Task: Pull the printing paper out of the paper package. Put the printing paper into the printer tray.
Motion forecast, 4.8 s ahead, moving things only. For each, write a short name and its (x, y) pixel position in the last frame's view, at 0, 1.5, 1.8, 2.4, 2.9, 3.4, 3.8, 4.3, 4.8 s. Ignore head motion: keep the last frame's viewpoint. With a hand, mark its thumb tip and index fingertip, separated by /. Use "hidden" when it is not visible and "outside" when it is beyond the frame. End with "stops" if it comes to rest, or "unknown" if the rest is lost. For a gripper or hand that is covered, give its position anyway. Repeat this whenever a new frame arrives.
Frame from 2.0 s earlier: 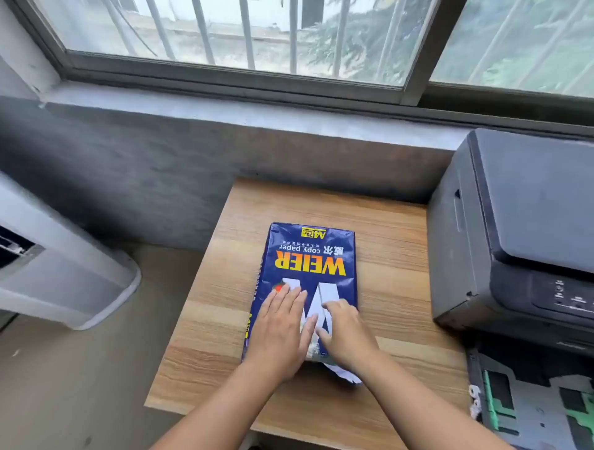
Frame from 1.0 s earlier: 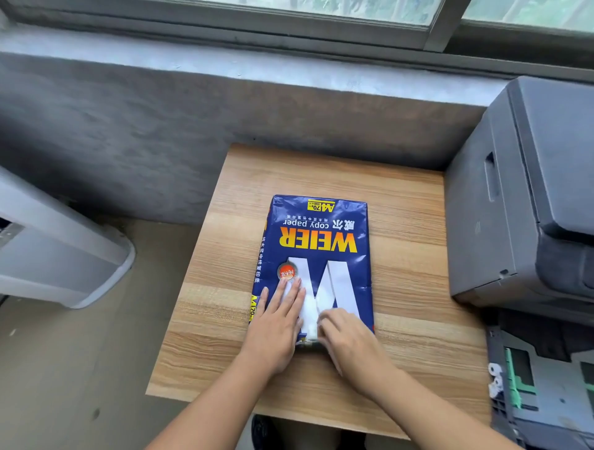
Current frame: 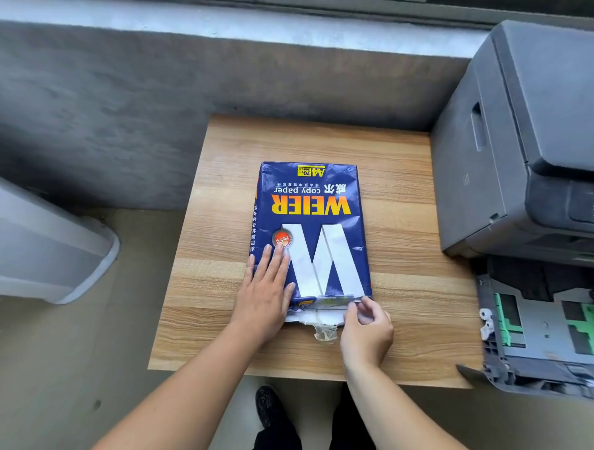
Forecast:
stack of white paper: (327, 315) (320, 320) (316, 340) (319, 360) (400, 447) outside outside outside outside
left hand: (292, 282)/(284, 251) (289, 285)/(282, 256) (287, 286)/(280, 257) (262, 355)/(256, 335) outside/(326, 444) (585, 409)/(557, 364) outside/(583, 372) outside/(591, 348) (583, 363)/(561, 332)
right hand: (354, 304)/(357, 299) (350, 312)/(357, 298) (359, 348)/(359, 329) (365, 358)/(372, 314) outside/(465, 410) outside outside outside outside

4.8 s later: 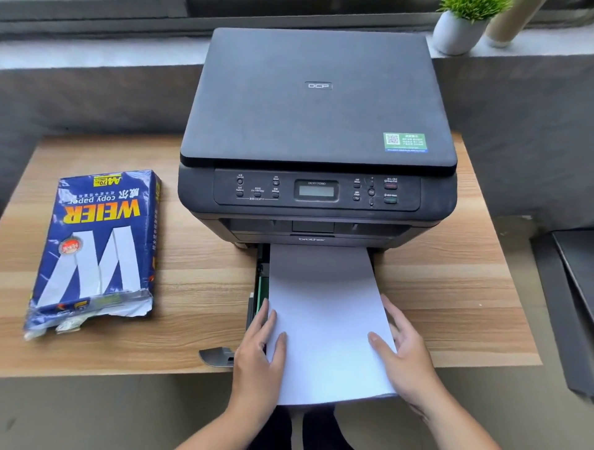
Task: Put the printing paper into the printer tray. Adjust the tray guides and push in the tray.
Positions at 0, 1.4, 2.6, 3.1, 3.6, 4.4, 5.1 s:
stack of white paper: (328, 320) (306, 293) stops
left hand: (284, 336)/(274, 309) (280, 362)/(281, 333) (255, 320)/(254, 295) (250, 333)/(256, 296) (254, 325)/(257, 297) (255, 323)/(259, 295) (283, 423)/(286, 405)
right hand: (371, 336)/(378, 295) (342, 301)/(354, 265) (368, 313)/(369, 309) (368, 314)/(369, 309) (368, 313)/(370, 310) (366, 313)/(367, 309) (342, 412)/(332, 379)

